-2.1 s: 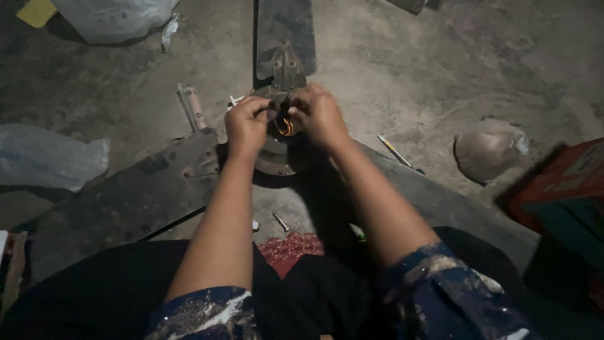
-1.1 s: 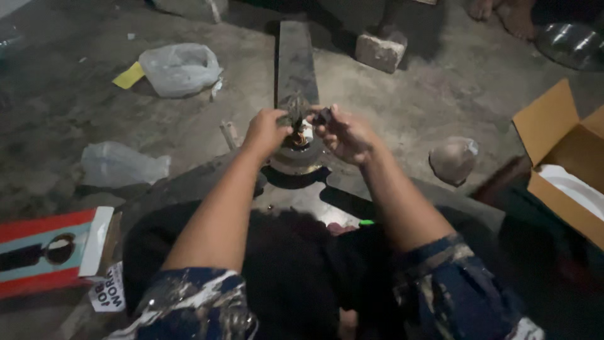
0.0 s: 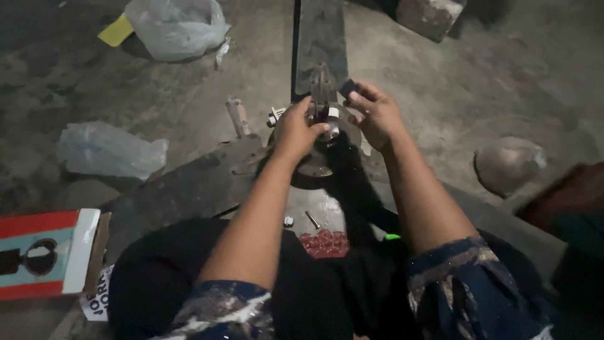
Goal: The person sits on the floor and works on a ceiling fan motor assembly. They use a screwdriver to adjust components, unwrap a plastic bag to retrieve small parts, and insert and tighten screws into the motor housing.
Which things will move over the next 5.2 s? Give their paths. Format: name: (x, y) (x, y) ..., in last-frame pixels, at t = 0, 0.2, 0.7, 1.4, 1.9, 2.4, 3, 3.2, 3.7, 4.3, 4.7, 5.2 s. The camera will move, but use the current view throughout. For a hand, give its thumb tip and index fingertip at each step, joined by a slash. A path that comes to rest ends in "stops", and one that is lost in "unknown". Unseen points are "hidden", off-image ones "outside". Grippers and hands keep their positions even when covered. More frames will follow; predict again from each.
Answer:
small black rubber bushing: (347, 89) (324, 88) (318, 98) (324, 98) (322, 97) (323, 96) (325, 98) (331, 103) (327, 112) (327, 107) (325, 102) (319, 101)
left hand: (325, 129)/(309, 99) (320, 119)/(313, 102) (319, 121)/(315, 104) (322, 117)/(317, 102) (322, 115)/(313, 106) (318, 112)/(316, 100) (325, 115)/(315, 103) (327, 113)/(316, 107) (320, 118)/(313, 102) (319, 113)/(318, 97) (318, 112)/(316, 96) (314, 115)/(313, 98)
right hand: (353, 95)/(350, 85) (327, 91)/(325, 75) (323, 106)/(323, 91) (332, 102)/(328, 89) (324, 100)/(324, 91) (325, 96)/(330, 90) (328, 100)/(334, 97) (334, 111)/(338, 107) (326, 121)/(330, 106) (325, 113)/(335, 108) (321, 109)/(333, 104) (314, 107)/(327, 98)

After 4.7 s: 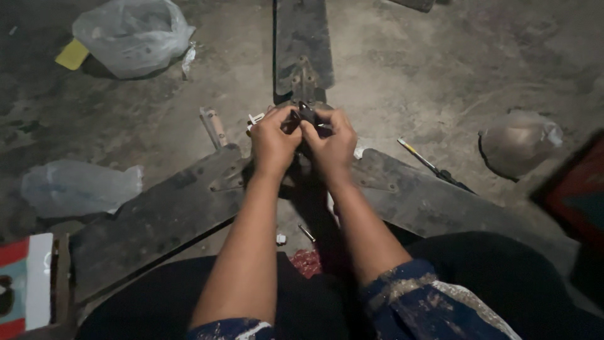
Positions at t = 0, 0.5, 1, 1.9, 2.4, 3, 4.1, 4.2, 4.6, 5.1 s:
small black rubber bushing: (308, 114) (300, 115) (297, 121) (303, 117) (301, 118) (300, 117) stops
left hand: (302, 125)/(297, 108) (299, 128)/(295, 110) (300, 130)/(295, 104) (301, 128)/(297, 105) (299, 130)/(301, 106) (297, 121)/(297, 103) (301, 122)/(296, 102) (298, 126)/(299, 105) (299, 128)/(304, 103) (291, 104)/(304, 101)
right hand: (303, 123)/(317, 115) (296, 122)/(308, 110) (295, 135)/(298, 111) (304, 118)/(306, 99) (320, 124)/(318, 89) (303, 128)/(300, 105) (308, 121)/(305, 98) (307, 116)/(303, 95) (312, 106)/(307, 94) (311, 125)/(301, 106)

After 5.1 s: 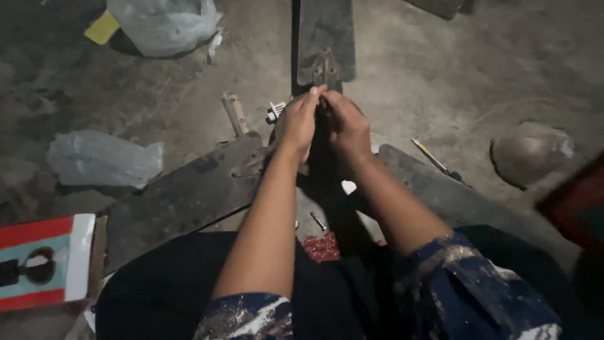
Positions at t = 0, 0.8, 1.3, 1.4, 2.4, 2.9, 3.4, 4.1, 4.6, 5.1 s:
dark three-blade ceiling fan: (318, 138) (320, 142) (323, 146) (325, 150) (322, 144) (322, 141) (322, 145) (321, 144) (323, 150) (346, 144)
small black rubber bushing: (322, 102) hidden hidden hidden (332, 112) (329, 109) (332, 112) (339, 112) (345, 113) (345, 113)
silver bolt: (318, 221) (318, 221) (318, 221) (318, 221) (318, 221) (318, 221) (318, 221) (318, 221) (318, 221) (333, 185)
left hand: (312, 93)/(325, 90) (327, 91)/(331, 90) (331, 103)/(333, 99) (327, 101)/(330, 102) (315, 109)/(320, 100) (314, 94)/(325, 96) (322, 88)/(323, 97) (331, 99)/(334, 105) (306, 114)/(303, 101) (297, 153)/(292, 150)
right hand: (333, 115)/(325, 94) (332, 110)/(327, 90) (334, 127)/(331, 100) (328, 121)/(328, 101) (327, 128)/(329, 110) (331, 114)/(333, 114) (330, 105)/(330, 93) (325, 109)/(319, 96) (335, 119)/(341, 102) (339, 202)/(338, 199)

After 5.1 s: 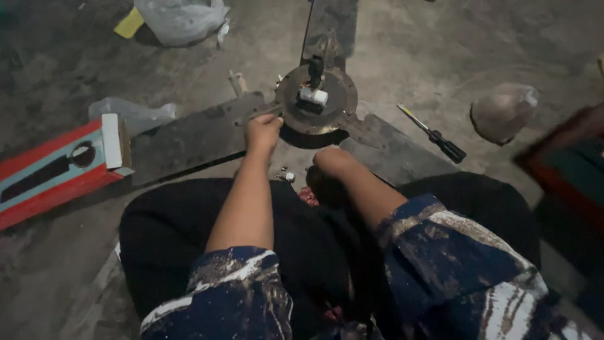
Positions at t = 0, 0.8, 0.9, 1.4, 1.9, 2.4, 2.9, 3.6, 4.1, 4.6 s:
dark three-blade ceiling fan: (317, 99) (317, 99) (317, 99) (293, 84) (292, 80) (290, 81) (279, 84) (286, 86) (281, 84) (281, 88)
small black rubber bushing: (316, 65) (316, 65) (316, 65) (288, 51) (287, 47) (287, 52) (274, 52) (284, 51) (277, 46) (279, 52)
silver bolt: (303, 140) (324, 68) (311, 75) (298, 63) (298, 60) (297, 54) (298, 58) (300, 50) hidden hidden
left hand: (280, 119)/(276, 117) (283, 92)/(272, 69) (284, 87)/(271, 56) (294, 75)/(285, 55) (296, 76)/(286, 54) (298, 77)/(289, 58) (295, 72)/(286, 59) (297, 80)/(296, 54) (288, 68)/(282, 57) (286, 78)/(285, 58)
right hand: (320, 166)/(321, 164) (331, 79)/(330, 78) (317, 86)/(318, 85) (309, 77)/(311, 75) (305, 79)/(309, 73) (308, 78)/(308, 64) (315, 71)/(311, 72) (310, 69)/(309, 57) (305, 75)/(290, 57) (292, 69)/(291, 58)

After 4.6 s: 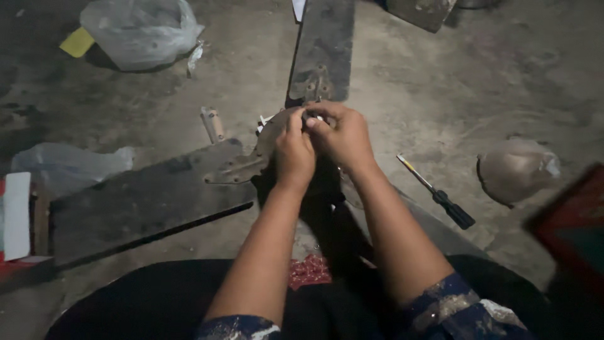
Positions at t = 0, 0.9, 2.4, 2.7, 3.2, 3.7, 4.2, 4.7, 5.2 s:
small black rubber bushing: (309, 119) (312, 112) (303, 121) (306, 120) (310, 118) (311, 118) (309, 132) stops
left hand: (302, 129)/(304, 107) (315, 138)/(307, 100) (304, 127)/(299, 108) (302, 119)/(300, 110) (304, 120)/(310, 103) (301, 113)/(313, 102) (299, 125)/(313, 113) (302, 124)/(316, 112) (296, 120)/(313, 115)
right hand: (313, 123)/(311, 108) (319, 107)/(313, 102) (314, 129)/(305, 112) (310, 120)/(303, 110) (310, 126)/(310, 108) (308, 123)/(310, 104) (309, 139)/(311, 118) (308, 137)/(311, 117) (324, 139)/(325, 119)

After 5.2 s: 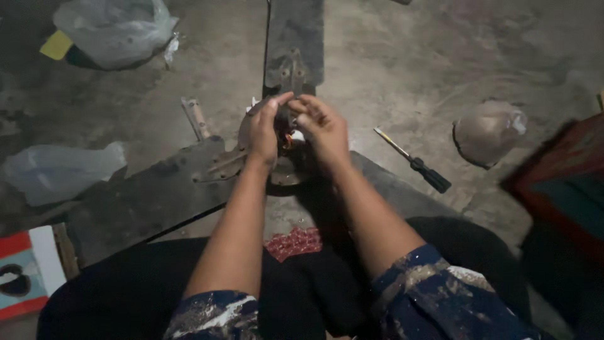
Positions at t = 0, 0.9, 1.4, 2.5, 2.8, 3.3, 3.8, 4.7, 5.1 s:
small black rubber bushing: (284, 117) (296, 108) (293, 111) (297, 113) (301, 117) (302, 113) (304, 108) (295, 105) (293, 104)
left hand: (271, 105)/(289, 98) (284, 90)/(301, 97) (284, 97)/(302, 103) (287, 97)/(306, 105) (293, 101)/(309, 105) (304, 91)/(315, 98) (301, 103)/(310, 91) (298, 115)/(297, 96) (299, 111)/(296, 94)
right hand: (301, 122)/(301, 101) (307, 114)/(307, 106) (304, 111)/(306, 107) (303, 120)/(301, 109) (304, 115)/(307, 117) (315, 108)/(315, 112) (318, 108)/(321, 111) (308, 111)/(313, 110) (307, 109)/(311, 109)

